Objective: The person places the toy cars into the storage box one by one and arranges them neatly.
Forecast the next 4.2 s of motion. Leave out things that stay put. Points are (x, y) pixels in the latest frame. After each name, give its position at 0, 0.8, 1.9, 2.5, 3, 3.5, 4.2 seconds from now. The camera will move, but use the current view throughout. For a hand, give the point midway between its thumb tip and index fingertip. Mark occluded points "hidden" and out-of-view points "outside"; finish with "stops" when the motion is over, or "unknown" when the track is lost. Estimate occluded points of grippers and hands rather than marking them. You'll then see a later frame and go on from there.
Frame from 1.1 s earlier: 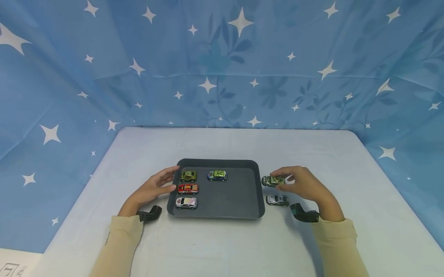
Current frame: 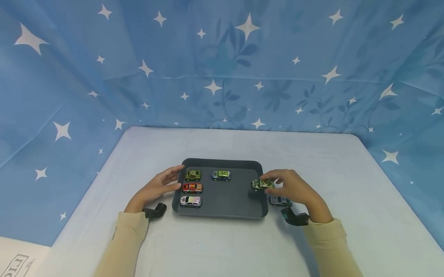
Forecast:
green camouflage toy car: (262, 185) (249, 185) (234, 186) (227, 186) (224, 185) (221, 185) (219, 186)
right hand: (265, 187) (252, 187) (237, 188) (230, 187) (228, 186) (225, 186) (223, 187)

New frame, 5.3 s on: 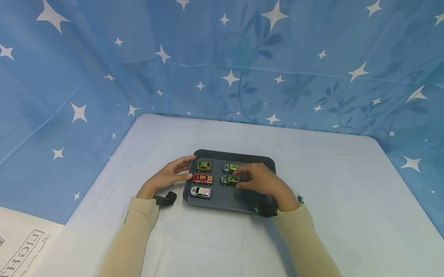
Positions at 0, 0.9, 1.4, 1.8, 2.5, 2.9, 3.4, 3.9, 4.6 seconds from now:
right hand: (239, 182) (251, 184) (260, 184) (269, 184) (281, 187) (287, 187) (291, 189) (293, 194) (296, 201)

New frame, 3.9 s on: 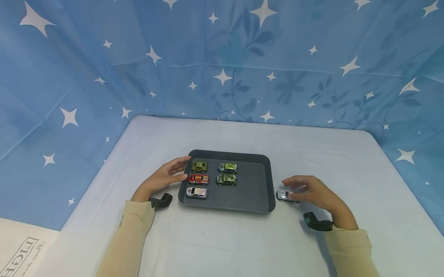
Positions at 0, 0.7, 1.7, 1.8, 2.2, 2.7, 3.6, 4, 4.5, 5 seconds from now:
silver and white toy car: (287, 196) (287, 196) (290, 193) (290, 193) (289, 194) (282, 194) (268, 194) (260, 194) (254, 193) (248, 192)
right hand: (288, 191) (291, 198) (293, 198) (293, 197) (292, 197) (285, 197) (271, 196) (264, 196) (257, 195) (252, 194)

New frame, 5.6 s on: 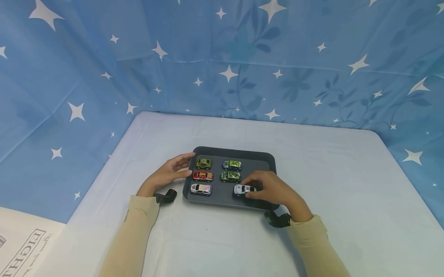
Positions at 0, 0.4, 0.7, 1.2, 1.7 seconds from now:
silver and white toy car: (245, 190) (240, 191) (237, 191) (234, 190) (231, 191)
right hand: (247, 192) (244, 192) (240, 192) (236, 191) (234, 192)

